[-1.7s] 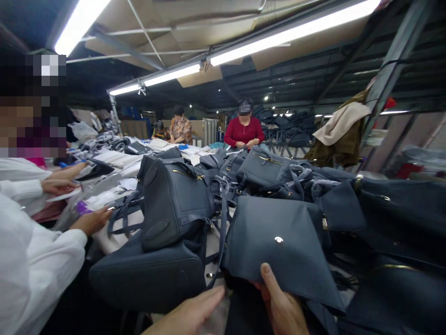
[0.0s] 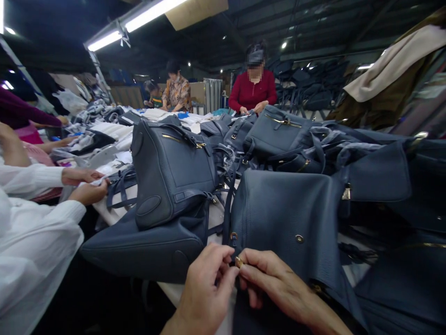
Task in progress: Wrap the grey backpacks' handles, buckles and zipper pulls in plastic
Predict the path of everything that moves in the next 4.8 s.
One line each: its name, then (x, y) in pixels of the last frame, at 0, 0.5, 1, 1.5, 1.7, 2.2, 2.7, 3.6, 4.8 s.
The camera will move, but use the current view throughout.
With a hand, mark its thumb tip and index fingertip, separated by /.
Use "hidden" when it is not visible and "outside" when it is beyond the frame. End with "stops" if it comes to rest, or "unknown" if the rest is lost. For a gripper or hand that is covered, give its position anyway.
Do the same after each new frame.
left hand: (230, 268)/(239, 261) (235, 266)/(243, 269) (227, 265)/(237, 268) (222, 272)/(231, 284) (224, 276)/(231, 287) (225, 279)/(235, 286) (225, 281)/(238, 289) (230, 275)/(228, 285) (232, 271)/(225, 285)
right hand: (236, 265)/(243, 283) (235, 270)/(244, 288) (236, 273)/(240, 292) (233, 278)/(235, 293) (235, 280)/(235, 296) (234, 280)/(237, 297) (237, 282)/(240, 300) (238, 274)/(236, 293) (238, 274)/(238, 295)

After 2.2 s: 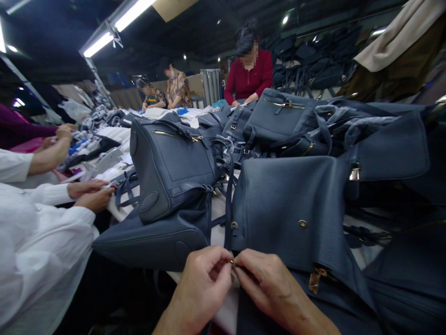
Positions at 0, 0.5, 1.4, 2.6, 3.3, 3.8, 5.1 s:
left hand: (227, 266)/(237, 272) (227, 268)/(240, 275) (231, 262)/(229, 272) (233, 259)/(226, 272) (232, 256)/(226, 267) (230, 260)/(227, 269) (221, 285)/(220, 306)
right hand: (236, 267)/(240, 282) (239, 268)/(242, 285) (238, 261)/(239, 278) (239, 261)/(240, 280) (242, 266)/(234, 275) stops

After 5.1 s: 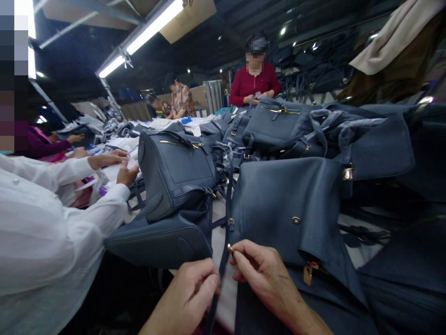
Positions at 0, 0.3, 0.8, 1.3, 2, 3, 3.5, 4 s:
grey flap backpack with gold buckle: (287, 242) (290, 253) (286, 257) (286, 255) (281, 227) (285, 224) stops
left hand: (217, 277)/(216, 296) (196, 319)/outside (225, 331)/outside (215, 333)/outside (251, 242)/(256, 228) (239, 222)/(257, 222) (251, 234)/(258, 237) (250, 223)/(256, 231)
right hand: (234, 254)/(230, 267) (243, 251)/(234, 250) unknown

